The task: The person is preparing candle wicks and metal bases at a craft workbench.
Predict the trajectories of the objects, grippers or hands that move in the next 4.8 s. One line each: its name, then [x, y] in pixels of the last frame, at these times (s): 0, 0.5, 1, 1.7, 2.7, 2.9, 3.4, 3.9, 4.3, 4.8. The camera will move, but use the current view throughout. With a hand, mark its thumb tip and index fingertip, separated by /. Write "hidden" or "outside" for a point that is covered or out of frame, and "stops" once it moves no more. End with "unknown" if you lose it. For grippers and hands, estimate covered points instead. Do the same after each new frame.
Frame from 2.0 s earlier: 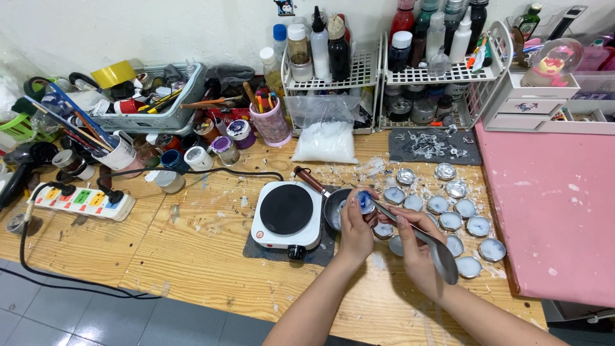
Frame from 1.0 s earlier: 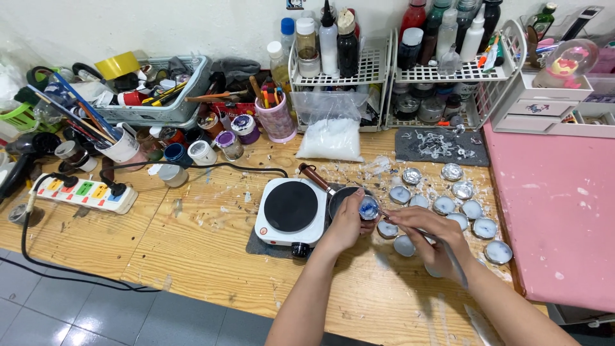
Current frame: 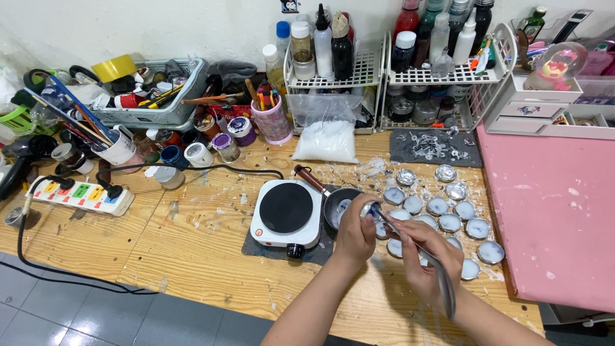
metal spoon: [429, 258] [428, 265] [429, 253] [435, 230] [434, 233] [434, 231] [432, 227] [429, 229] [435, 219] [439, 224]
aluminium tealight cup: [371, 210] [360, 198] [378, 202] [370, 206] [365, 201] [370, 198] [372, 204] [366, 204] [367, 202] [374, 198]
left hand: [370, 213]/[375, 199] [346, 195]/[366, 191] [369, 202]/[384, 193] [359, 199]/[378, 201] [348, 190]/[379, 198] [353, 191]/[380, 191] [362, 196]/[382, 197] [357, 195]/[368, 213] [357, 191]/[372, 213] [366, 192]/[376, 186]
right hand: [401, 235]/[402, 226] [398, 238]/[397, 231] [402, 226]/[401, 218] [405, 219]/[397, 212] [404, 219]/[396, 208] [404, 218]/[405, 211] [410, 218]/[407, 214] [405, 218]/[401, 218] [409, 212]/[404, 208] [412, 214]/[409, 209]

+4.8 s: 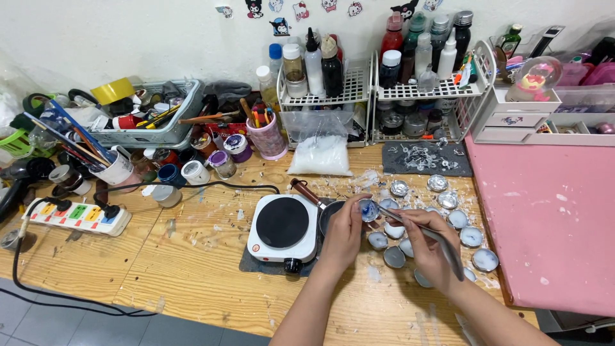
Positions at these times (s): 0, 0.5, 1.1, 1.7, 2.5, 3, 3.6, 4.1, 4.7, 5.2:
metal spoon: [430, 234] [423, 239] [428, 230] [430, 235] [421, 250] [421, 252] [422, 262] [423, 244] [425, 229] [427, 221]
aluminium tealight cup: [367, 210] [359, 215] [361, 219] [361, 228] [369, 216] [366, 218] [366, 222] [366, 211] [363, 219] [365, 227]
left hand: [359, 204]/[369, 199] [345, 206]/[366, 206] [350, 205]/[369, 214] [351, 207]/[372, 226] [365, 209]/[374, 201] [361, 209]/[366, 204] [364, 212]/[366, 208] [352, 203]/[371, 192] [355, 205]/[374, 210] [358, 208]/[376, 219]
right hand: [404, 225]/[401, 220] [400, 229]/[396, 229] [403, 224]/[402, 225] [403, 232]/[401, 232] [398, 241]/[392, 227] [398, 244]/[390, 230] [400, 254]/[383, 235] [397, 230]/[397, 223] [402, 225]/[398, 221] [404, 222]/[400, 222]

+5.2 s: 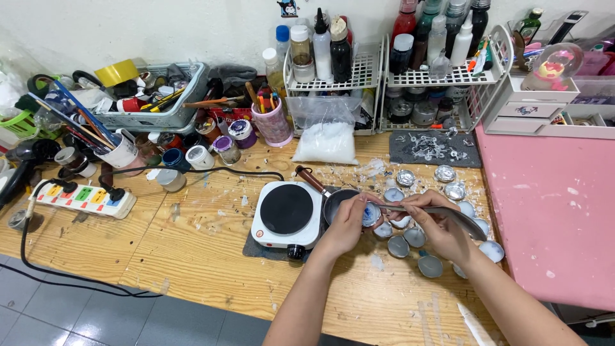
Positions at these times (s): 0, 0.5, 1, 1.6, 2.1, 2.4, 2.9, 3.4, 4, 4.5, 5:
metal spoon: [434, 210] [430, 223] [428, 222] [434, 217] [433, 213] [433, 215] [436, 205] [439, 199] [436, 200] [426, 198] [427, 207]
aluminium tealight cup: [370, 214] [368, 203] [364, 205] [366, 214] [366, 209] [371, 200] [369, 203] [369, 206] [369, 211] [362, 204] [360, 197]
left hand: [364, 195]/[382, 207] [356, 190]/[380, 195] [351, 189]/[375, 201] [358, 193]/[376, 213] [358, 188]/[377, 214] [359, 188]/[377, 198] [357, 191]/[376, 209] [359, 191]/[376, 208] [362, 195]/[375, 202] [352, 188]/[368, 204] [355, 190]/[367, 186]
right hand: [410, 210]/[407, 210] [409, 215]/[405, 212] [409, 215]/[403, 214] [411, 214]/[407, 217] [406, 212]/[405, 213] [412, 208]/[408, 207] [414, 198]/[411, 204] [422, 192]/[416, 197] [415, 198]/[410, 203] [410, 192]/[394, 196] [407, 202]/[401, 198]

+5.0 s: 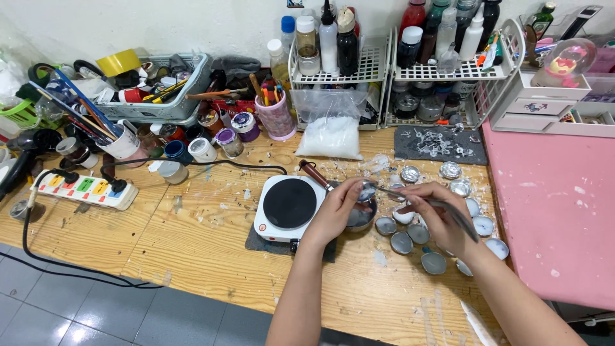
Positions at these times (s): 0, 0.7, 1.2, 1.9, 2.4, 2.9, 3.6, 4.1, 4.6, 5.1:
metal spoon: [434, 203] [455, 191] [391, 203] [389, 210] [386, 208] [377, 205] [380, 202] [383, 202] [395, 208] [396, 216]
aluminium tealight cup: [366, 192] [372, 190] [372, 190] [377, 193] [382, 190] [381, 188] [377, 188] [384, 191] [387, 198] [386, 206]
left hand: [361, 185]/[373, 181] [373, 201]/[374, 173] [372, 206]/[372, 177] [372, 207]/[378, 181] [371, 205]/[383, 178] [379, 212]/[385, 173] [378, 206]/[376, 176] [378, 203]/[378, 182] [380, 200]/[385, 195] [380, 199]/[386, 200]
right hand: [414, 197]/[408, 194] [446, 178]/[429, 188] [393, 207]/[380, 180] [382, 205]/[380, 182] [385, 199]/[387, 189] [385, 207]/[389, 187] [381, 210]/[386, 194] [381, 213]/[385, 196] [393, 217]/[387, 211] [393, 224]/[383, 214]

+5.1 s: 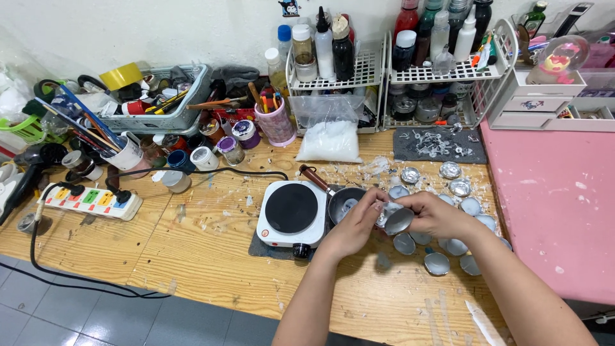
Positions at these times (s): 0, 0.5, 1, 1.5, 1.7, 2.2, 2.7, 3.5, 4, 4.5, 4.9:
metal spoon: [399, 220] [391, 213] [384, 220] [389, 221] [393, 218] [395, 219] [396, 221] [399, 216] [377, 222] [392, 206] [403, 206]
aluminium tealight cup: [388, 210] [386, 199] [386, 201] [384, 197] [383, 195] [380, 194] [375, 193] [357, 185] [350, 183] [361, 189] [376, 196]
blue-stained wax piece: hidden hidden hidden [391, 201] [392, 200] [390, 203] [389, 204] [361, 215] [361, 215] [361, 215] hidden
left hand: [382, 203]/[388, 204] [383, 210]/[386, 191] [376, 222]/[379, 200] [381, 210]/[377, 189] [381, 206]/[376, 187] [376, 205]/[375, 185] [370, 202]/[371, 184] [359, 193]/[360, 188] [354, 185]/[353, 181] [360, 188]/[359, 179] [376, 197]/[377, 180]
right hand: [396, 228]/[385, 218] [394, 217]/[391, 206] [390, 222]/[398, 204] [395, 220]/[395, 208] [391, 222]/[394, 209] [392, 223]/[394, 215] [389, 226]/[395, 218] [401, 224]/[395, 209] [388, 224]/[372, 193] [394, 210]/[381, 198] [388, 210]/[384, 200]

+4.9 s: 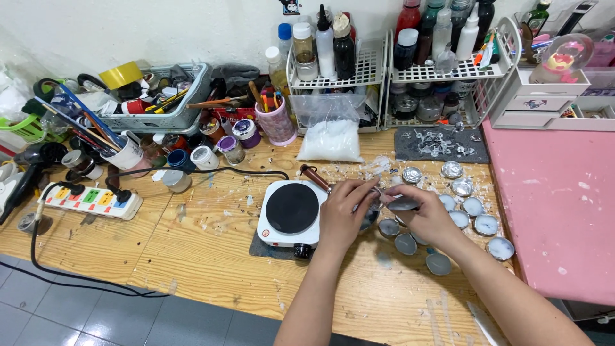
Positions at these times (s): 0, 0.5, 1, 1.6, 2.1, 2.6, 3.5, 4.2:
metal spoon: [403, 204] [397, 201] [404, 191] [399, 193] [407, 189] [412, 192] [384, 213] [442, 180]
aluminium tealight cup: [376, 194] [379, 197] [380, 194] [381, 198] [388, 193] [394, 188] [383, 194] [423, 171]
left hand: [375, 196]/[377, 178] [374, 193]/[374, 191] [370, 186]/[369, 189] [370, 194]/[368, 192] [366, 195]/[358, 198] [374, 201]/[371, 200] [375, 200]/[375, 178] [367, 193]/[362, 190]
right hand: [388, 208]/[383, 198] [387, 203]/[387, 202] [391, 194]/[384, 200] [391, 201]/[388, 200] [396, 194]/[394, 196] [399, 193]/[398, 194] [394, 207]/[393, 192] [428, 174]/[431, 184]

